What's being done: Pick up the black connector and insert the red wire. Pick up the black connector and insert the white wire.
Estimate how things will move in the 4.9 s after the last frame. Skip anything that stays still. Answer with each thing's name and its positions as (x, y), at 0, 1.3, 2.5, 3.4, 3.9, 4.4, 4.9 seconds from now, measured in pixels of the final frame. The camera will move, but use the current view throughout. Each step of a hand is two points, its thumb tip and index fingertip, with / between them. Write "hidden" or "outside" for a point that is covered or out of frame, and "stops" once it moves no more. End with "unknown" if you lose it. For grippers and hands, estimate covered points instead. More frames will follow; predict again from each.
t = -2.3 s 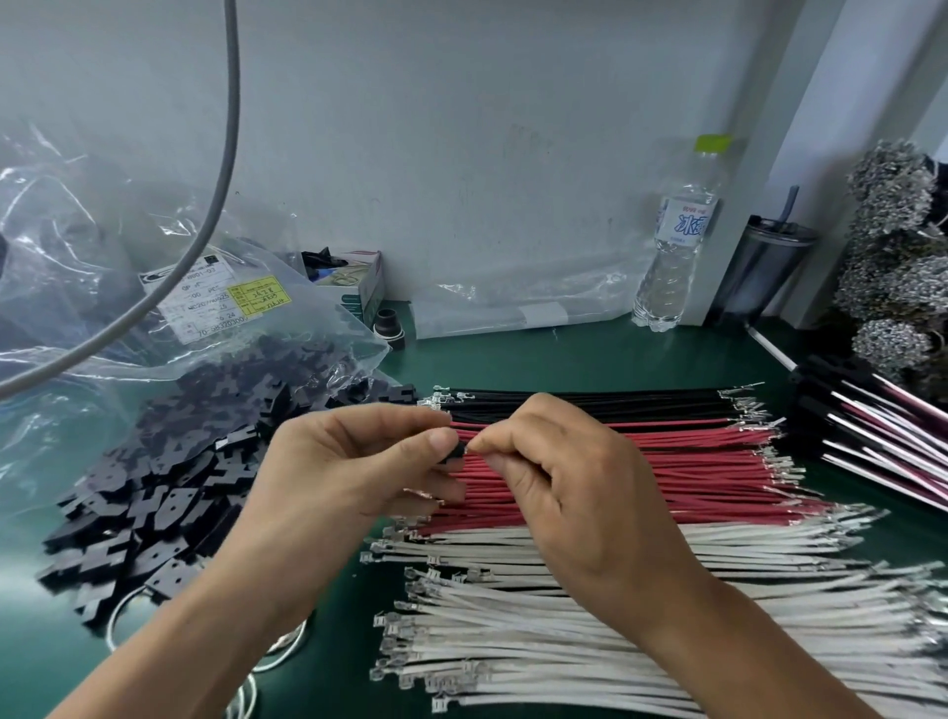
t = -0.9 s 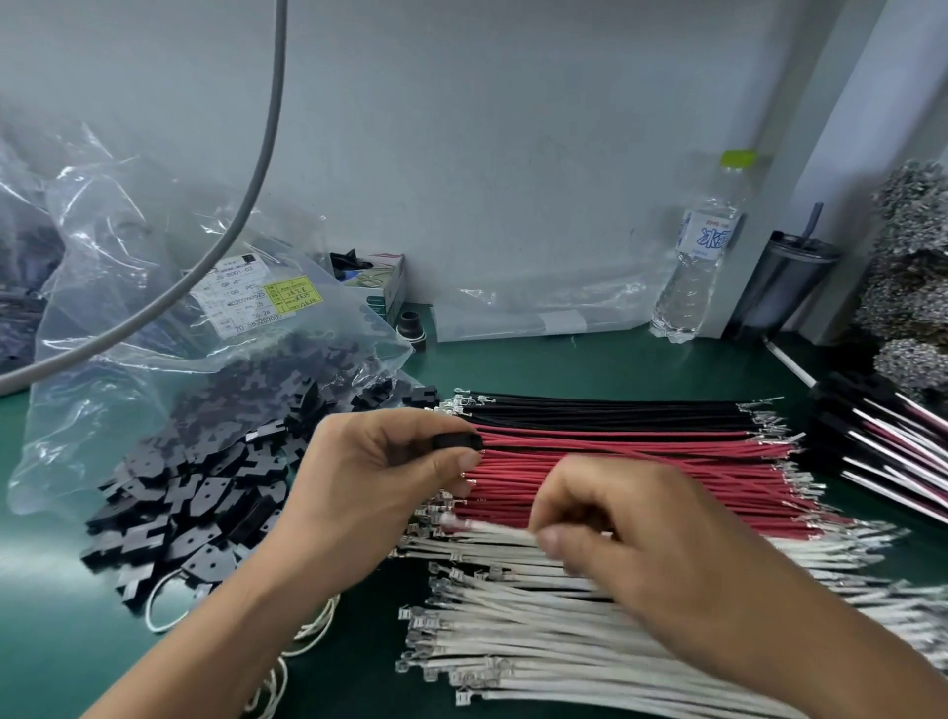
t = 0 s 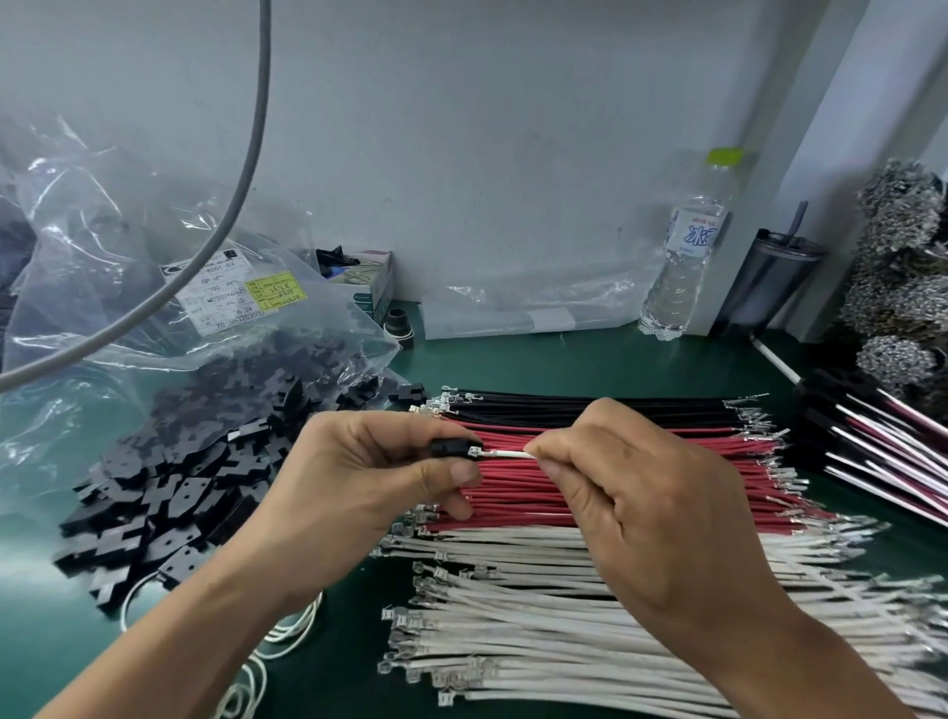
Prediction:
black connector housing: (452, 448) (476, 358) hidden hidden hidden hidden hidden
black connector housing: hidden hidden hidden (361, 441) (402, 397) (430, 429) (454, 444)
red wire: (511, 458) (552, 389) hidden hidden hidden hidden hidden
white wire: (515, 455) (559, 386) hidden hidden hidden hidden hidden
black wire: hidden hidden (503, 399) (553, 413) (557, 434) (548, 441) (532, 429)
left hand: (464, 479)/(476, 442) (415, 419)/(427, 390) (299, 442)/(313, 434) (372, 449)/(363, 444) (391, 400)/(412, 383) (418, 412)/(437, 419) (457, 470)/(457, 426)
right hand: (549, 453)/(537, 453) (588, 410)/(571, 396) (501, 397)/(491, 387) (578, 419)/(561, 412) (579, 435)/(567, 432) (568, 439)/(553, 439) (561, 425)/(538, 415)

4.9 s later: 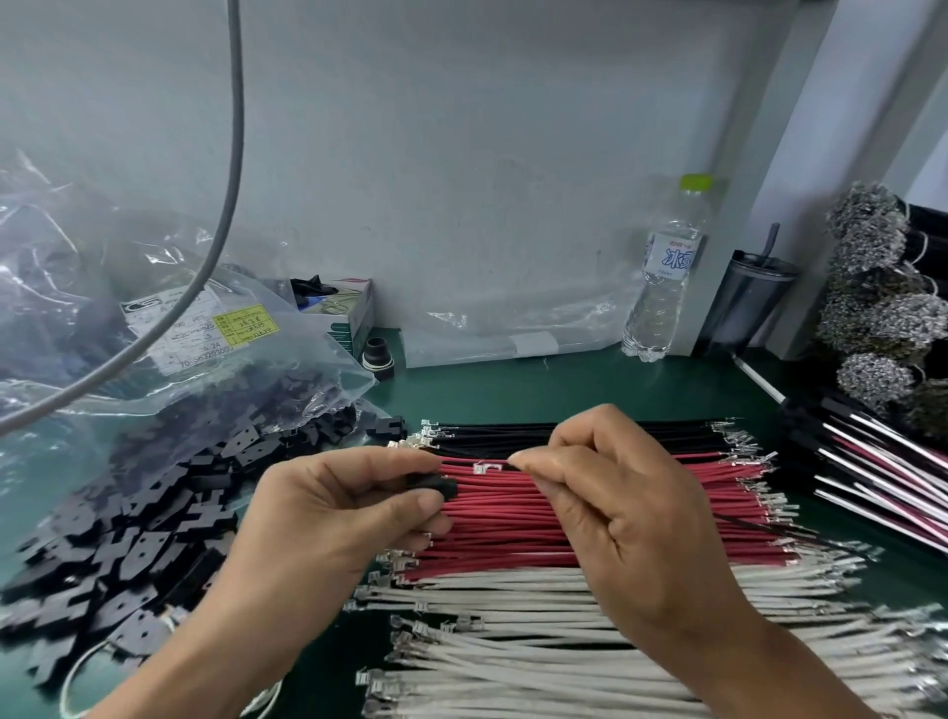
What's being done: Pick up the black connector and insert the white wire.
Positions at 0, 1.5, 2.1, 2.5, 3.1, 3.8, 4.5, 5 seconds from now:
black connector housing: (431, 486) (417, 463) (405, 458) (403, 452) (435, 475) (432, 494) (441, 484) (446, 509)
black wire: (512, 467) (495, 459) (474, 466) (645, 490) hidden hidden (565, 526) (558, 532)
red wire: hidden hidden hidden (476, 469) (490, 477) (478, 495) (482, 490) (485, 518)
left hand: (435, 515)/(435, 466) (427, 480)/(420, 449) (409, 474)/(404, 445) (395, 461)/(398, 427) (421, 467)/(432, 459) (418, 482)/(440, 482) (463, 519)/(461, 453) (467, 533)/(471, 496)
right hand: (542, 462)/(519, 451) (539, 452)/(533, 449) (478, 525)/(478, 519) (505, 472)/(481, 467) (509, 483)/(492, 468) (518, 485)/(496, 476) (501, 492)/(490, 484) (497, 506)/(501, 519)

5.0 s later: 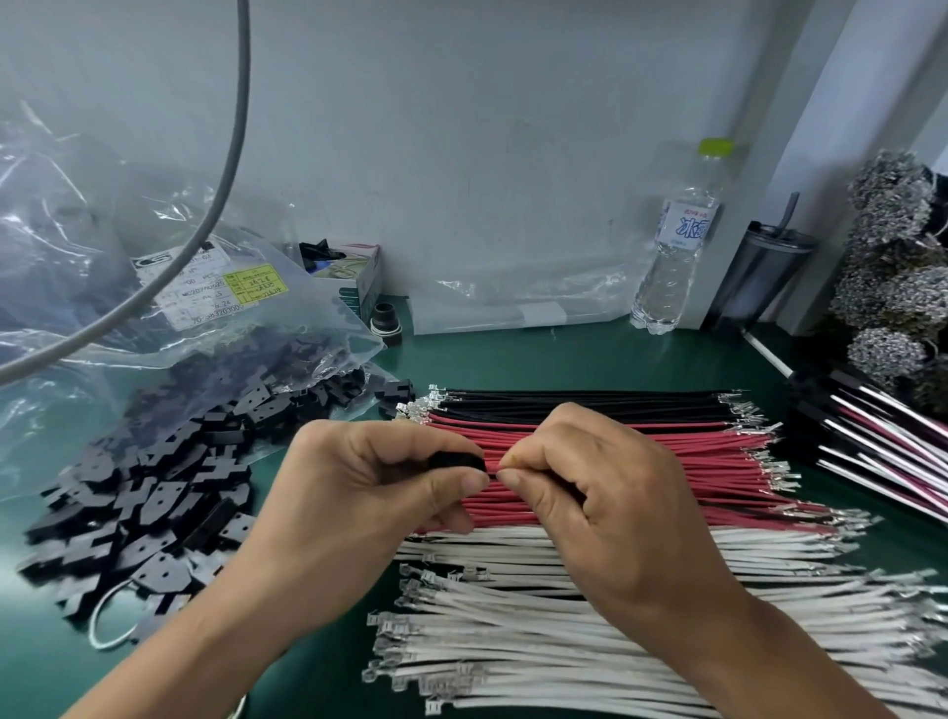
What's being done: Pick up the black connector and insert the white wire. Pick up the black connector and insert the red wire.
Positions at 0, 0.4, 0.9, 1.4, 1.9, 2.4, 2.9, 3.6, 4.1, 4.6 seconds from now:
black connector housing: (456, 463) (436, 444) (432, 445) (430, 441) (431, 446) (430, 453) (436, 465) (426, 426) hidden hidden
black wire: (566, 486) (628, 470) (620, 470) (604, 475) (588, 480) (572, 485) (561, 488) (555, 445) hidden hidden
red wire: (493, 473) (628, 466) (620, 475) (575, 473) (532, 472) (489, 470) (481, 477) (486, 435) hidden hidden
white wire: hidden hidden hidden (588, 473) (508, 448) (496, 467) (486, 471) (490, 429) hidden hidden
left hand: (477, 485)/(481, 450) (452, 463)/(455, 428) (448, 471)/(449, 427) (444, 470)/(447, 432) (447, 476)/(451, 439) (445, 478)/(451, 444) (458, 488)/(463, 457) (437, 452)/(440, 419) (327, 412)/(352, 395) (365, 445)/(388, 423)
right hand: (506, 461)/(509, 475) (448, 644)/(469, 588) (475, 579)/(478, 569) (523, 456)/(528, 473) (530, 436)/(529, 449) (508, 465)/(508, 473) (499, 465)/(502, 475) (507, 425)/(509, 416) unknown

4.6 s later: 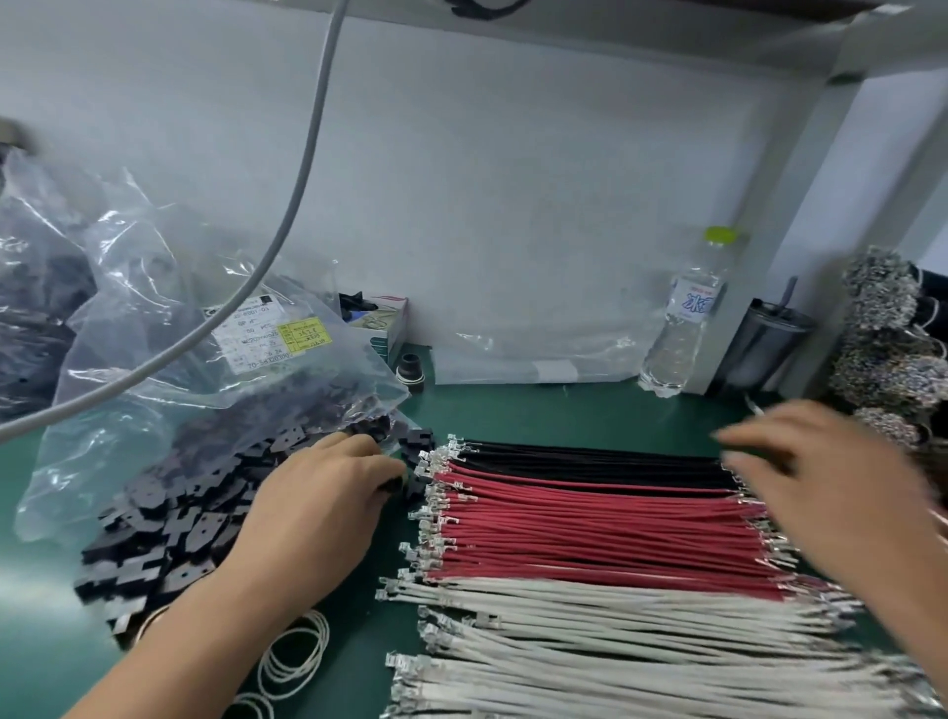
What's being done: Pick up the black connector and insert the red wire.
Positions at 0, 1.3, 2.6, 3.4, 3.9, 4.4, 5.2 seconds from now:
black connector housing: (391, 483) (395, 467) (439, 499) (449, 516) (436, 474) (426, 468) (440, 463)
black wire: hidden (525, 396) (508, 503) (552, 520) (503, 480) (615, 482) (689, 498)
red wire: hidden hidden hidden hidden hidden (489, 565) (515, 481)
left hand: (388, 489)/(412, 469) (409, 477)/(418, 447) (456, 513)/(470, 490) (467, 534)/(479, 511) (444, 489)/(449, 460) (436, 480)/(434, 453) (430, 461)/(445, 459)
right hand: (705, 466)/(693, 457) (532, 401)/(518, 396) (533, 498)/(511, 500) (503, 503)/(506, 516) (493, 527)/(495, 510) (482, 577)/(486, 562) (531, 480)/(524, 482)

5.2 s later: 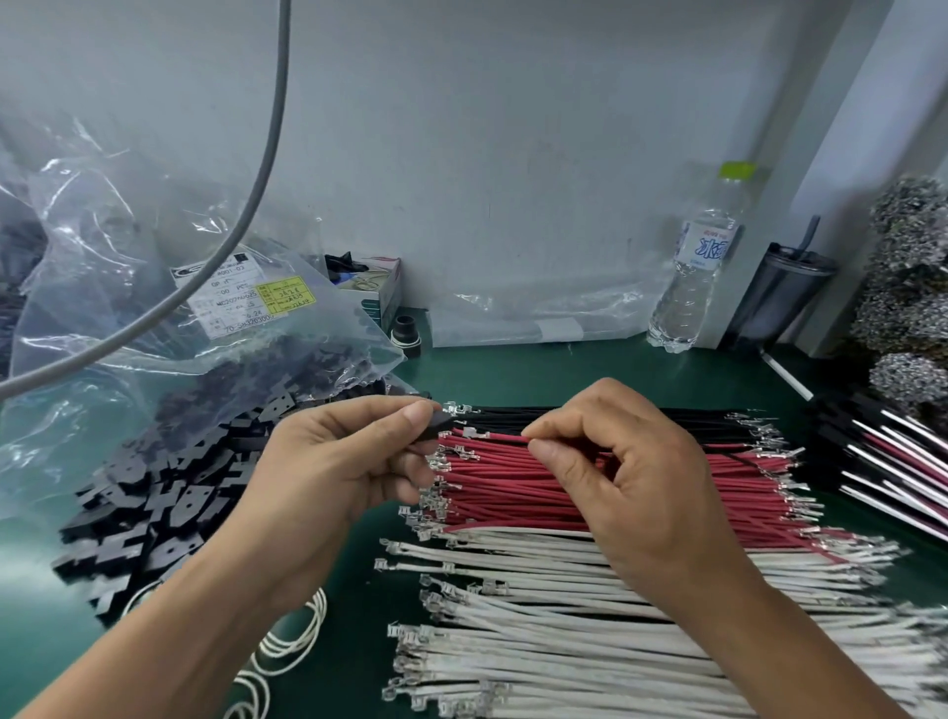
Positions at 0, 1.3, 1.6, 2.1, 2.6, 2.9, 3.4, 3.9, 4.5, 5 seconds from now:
black connector housing: (436, 424) (454, 440) (445, 460) (452, 458) (446, 452) (446, 447) (450, 460) (458, 463) (410, 403) hidden
black wire: (711, 451) hidden hidden hidden hidden hidden hidden hidden (537, 433) hidden
red wire: (518, 440) (505, 449) (497, 467) (527, 470) (624, 477) hidden hidden hidden (529, 425) hidden
white wire: hidden hidden hidden hidden hidden (518, 462) (496, 472) (503, 470) (544, 424) hidden
left hand: (424, 422)/(442, 421) (473, 467)/(473, 422) (465, 483)/(470, 450) (469, 473)/(474, 446) (457, 477)/(462, 438) (460, 477)/(459, 433) (469, 495)/(471, 450) (476, 501)/(475, 455) (416, 407)/(420, 387) unknown
right hand: (536, 439)/(528, 441) (522, 444)/(513, 451) (517, 457)/(509, 464) (513, 575)/(518, 544) (525, 588)/(529, 573) (531, 463)/(531, 482) (510, 461)/(504, 474) (517, 460)/(522, 473) (554, 441)/(551, 412) unknown

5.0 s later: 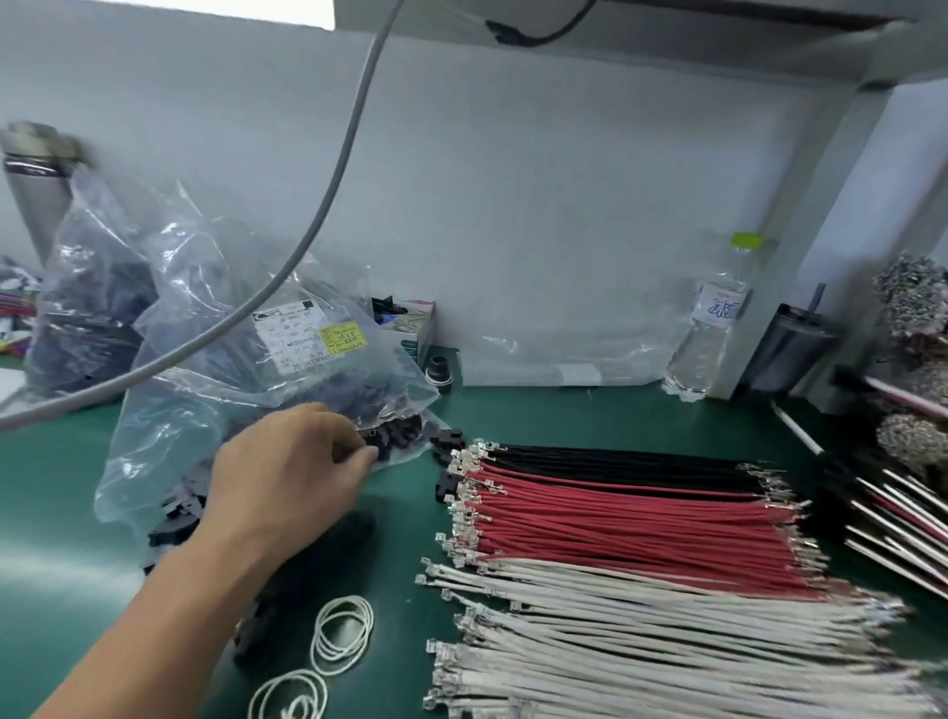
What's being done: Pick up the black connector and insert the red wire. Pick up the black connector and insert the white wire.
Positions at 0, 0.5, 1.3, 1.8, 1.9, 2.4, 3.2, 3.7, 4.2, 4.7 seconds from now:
black connector housing: hidden hidden (413, 458) (457, 465) (462, 469) (470, 484) (485, 493) (470, 465) (448, 454) (466, 461)
black wire: hidden hidden (539, 428) (545, 455) (548, 475) (534, 490) (525, 492) (524, 473) (683, 519) (707, 527)
red wire: hidden hidden hidden hidden hidden hidden hidden hidden (528, 508) (527, 473)

